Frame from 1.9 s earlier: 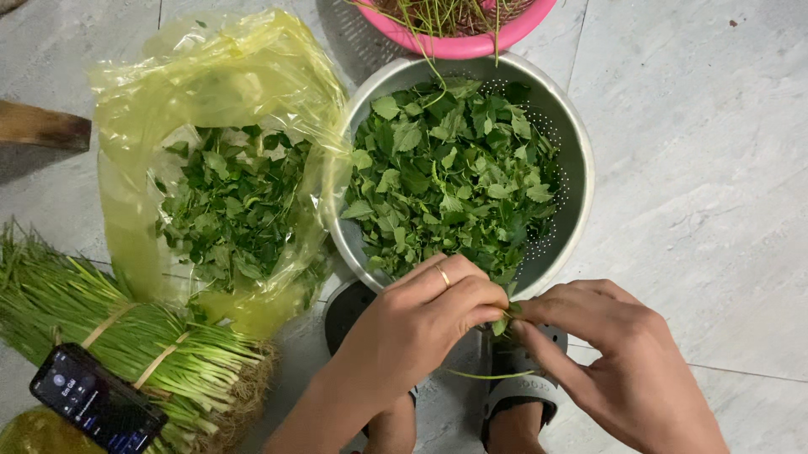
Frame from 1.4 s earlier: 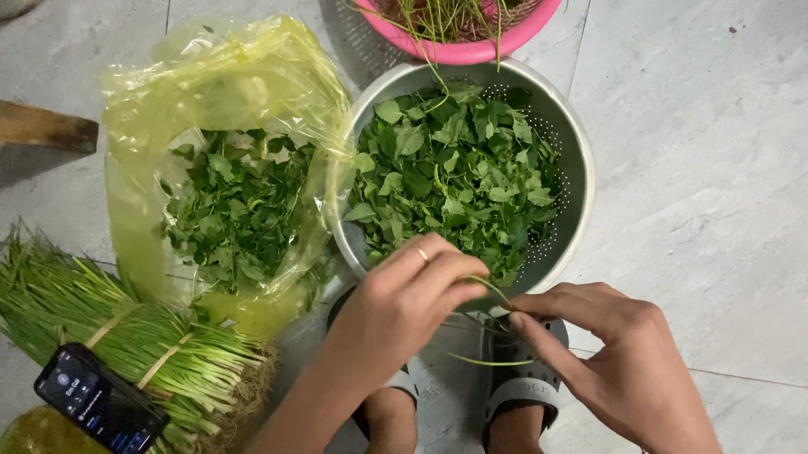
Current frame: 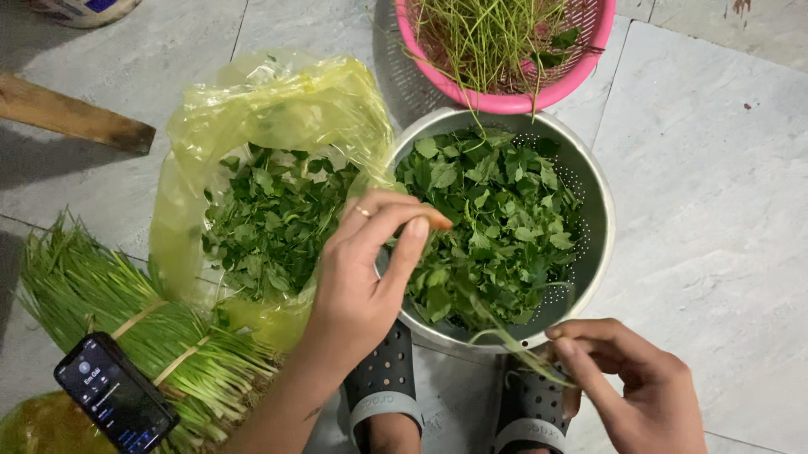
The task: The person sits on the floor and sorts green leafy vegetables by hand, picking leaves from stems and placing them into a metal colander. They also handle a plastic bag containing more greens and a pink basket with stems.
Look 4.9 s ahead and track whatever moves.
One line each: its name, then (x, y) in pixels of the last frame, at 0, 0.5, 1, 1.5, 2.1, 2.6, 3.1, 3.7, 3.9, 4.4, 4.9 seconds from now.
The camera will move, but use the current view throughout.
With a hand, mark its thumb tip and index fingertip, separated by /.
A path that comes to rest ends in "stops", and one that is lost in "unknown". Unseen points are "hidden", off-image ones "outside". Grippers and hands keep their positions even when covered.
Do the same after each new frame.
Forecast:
bunch of long leafy stems: (511, 338) (509, 305) (529, 290) (550, 298) (535, 304) (534, 300) (528, 310) (521, 310) stops
left hand: (422, 225)/(444, 226) (498, 291)/(493, 280) (514, 323)/(514, 321) (517, 337)/(519, 326) (500, 330)/(498, 321) (501, 327)/(506, 320) (482, 297)/(480, 283) (485, 283)/(486, 283) (475, 276)/(474, 274) (443, 259)/(456, 251) (491, 292)/(491, 285)
right hand: (559, 348)/(549, 341) (539, 356)/(538, 341) (519, 347)/(519, 336) (521, 348)/(523, 324) (531, 336)/(533, 324) (526, 343)/(529, 327) (533, 347)/(534, 331) (527, 353)/(529, 336) stops

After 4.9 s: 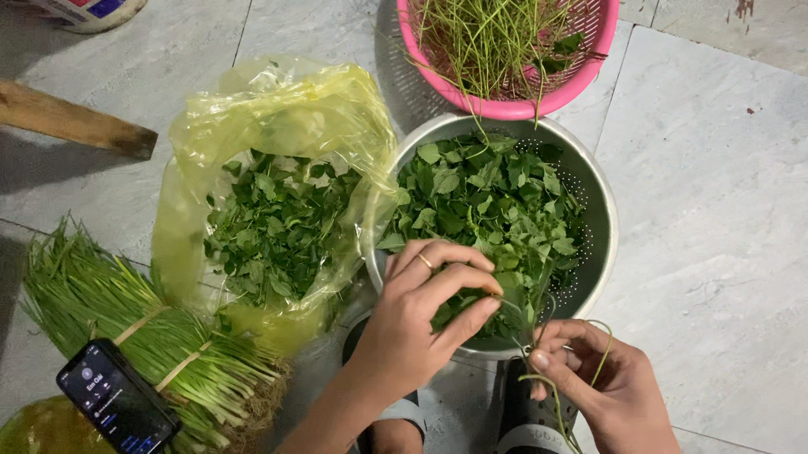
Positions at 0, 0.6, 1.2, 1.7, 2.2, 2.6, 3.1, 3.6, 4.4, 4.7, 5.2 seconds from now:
bunch of long leafy stems: (524, 315) (522, 321) (546, 321) (561, 320) (548, 324) (558, 324) (542, 334) (527, 325) (523, 323) (518, 330) (524, 340)
left hand: (495, 301)/(496, 293) (509, 327)/(506, 317) (457, 304)/(478, 296) (452, 268)/(458, 257) (496, 297)/(498, 285) (462, 275)/(469, 268) (521, 329)/(520, 311) (511, 334)/(502, 321) (449, 297)/(440, 270) (463, 295)/(471, 270) (459, 284)/(469, 261)
right hand: (534, 361)/(535, 343) (524, 369)/(524, 348) (554, 349)/(561, 336) (556, 349)/(568, 346) (550, 355)/(557, 352) (550, 353)/(558, 341) (533, 363)/(544, 344) (525, 363)/(534, 356) (537, 361)/(541, 357) (538, 349)/(538, 375) (543, 345)/(540, 374)

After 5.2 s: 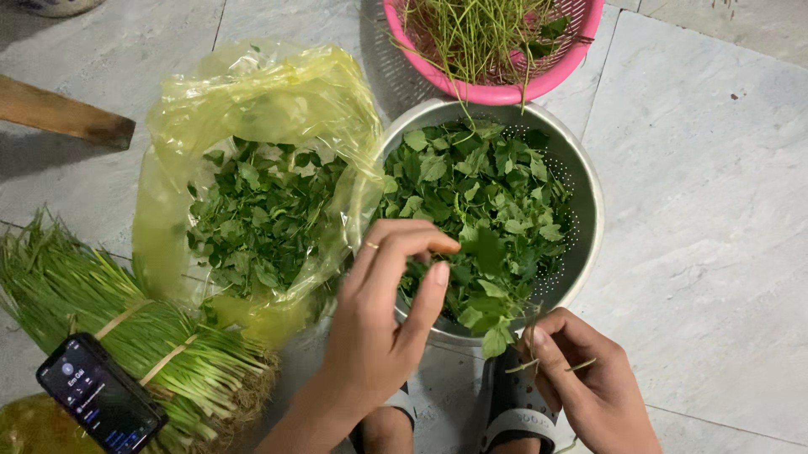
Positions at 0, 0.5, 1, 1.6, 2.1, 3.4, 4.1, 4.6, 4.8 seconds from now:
bunch of long leafy stems: (511, 325) (516, 328) (504, 328) (513, 337) (542, 336) (546, 332) (537, 331) stops
left hand: (442, 269)/(453, 246) (510, 321)/(515, 273) (466, 269)/(457, 275) (449, 275)/(454, 281) (405, 243)/(417, 238) (474, 284)/(487, 269) (502, 309)/(507, 306) (496, 317)/(503, 312) (494, 317)/(496, 302)
right hand: (530, 329)/(527, 358) (529, 336)/(530, 359) (543, 339)/(519, 341) (523, 345)/(521, 355) (547, 334)/(542, 345) (547, 327)/(543, 338) (537, 344)/(532, 352) (526, 345)/(527, 363) (537, 337)/(532, 348)

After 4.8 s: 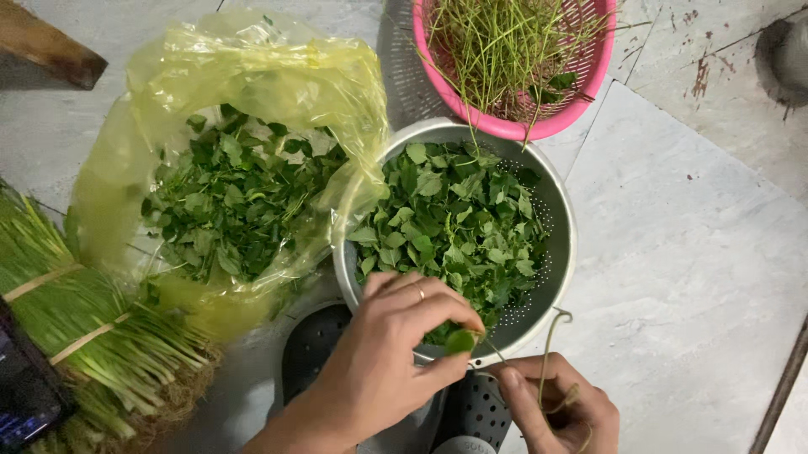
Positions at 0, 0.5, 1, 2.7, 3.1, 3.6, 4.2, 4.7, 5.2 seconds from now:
small leafy sprig: hidden hidden hidden hidden hidden hidden (231, 198) (425, 285) (464, 298)
left hand: (475, 344)/(479, 330) (457, 354)/(476, 332) (451, 333)/(466, 314) (274, 222)/(261, 192) (280, 252)/(242, 186) (297, 211)/(283, 189) (243, 193)/(242, 184) (429, 301)/(425, 298) (468, 315)/(460, 325)

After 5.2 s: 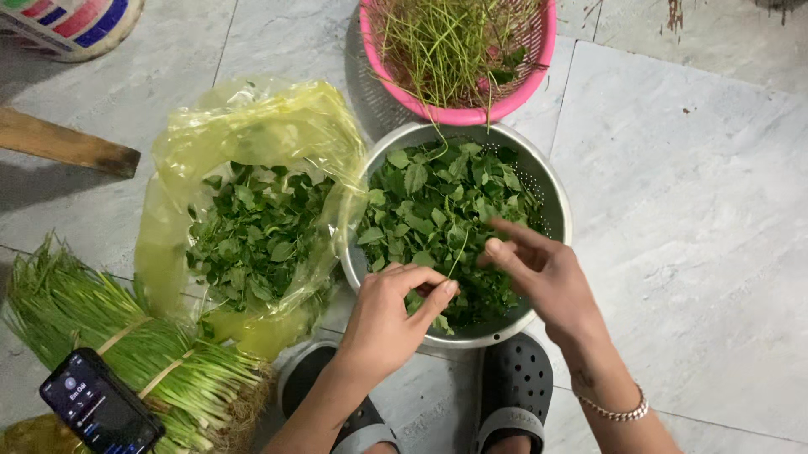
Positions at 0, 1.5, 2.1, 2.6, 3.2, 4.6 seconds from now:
small leafy sprig: (451, 271) (472, 271) (467, 272) (469, 275) (462, 272) hidden
left hand: (455, 285)/(455, 297) (472, 280)/(472, 278) (463, 277)/(465, 274) (461, 276)/(462, 275) (443, 276)/(443, 280) (249, 276)/(249, 267)
right hand: (490, 243)/(481, 221) (486, 250)/(481, 271) (469, 266)/(474, 278) (476, 260)/(482, 276) (480, 259)/(479, 275) (410, 242)/(426, 265)

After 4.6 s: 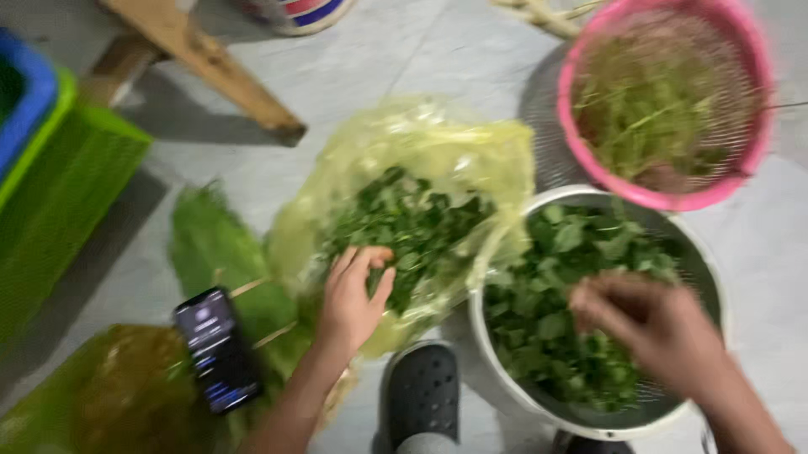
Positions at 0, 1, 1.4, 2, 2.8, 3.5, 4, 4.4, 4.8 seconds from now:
handful of leafy greens: hidden (413, 231) (420, 231) (432, 234) (436, 238) (427, 246) (408, 244) (500, 255) (629, 316)
left hand: (389, 270)/(390, 260) (402, 232)/(391, 214) (410, 246)/(401, 228) (427, 255)/(417, 243) (409, 241)/(398, 232) (383, 232)/(387, 230) (377, 230)/(367, 227) (465, 247)/(485, 235) (596, 291)/(618, 282)
right hand: (577, 303)/(583, 332) outside/(480, 442) (499, 358)/(491, 343) (474, 201)/(477, 205) (490, 228)/(497, 216) (519, 238)/(521, 226) (520, 277)/(526, 245) (529, 301)/(531, 301) (685, 353)/(677, 335)

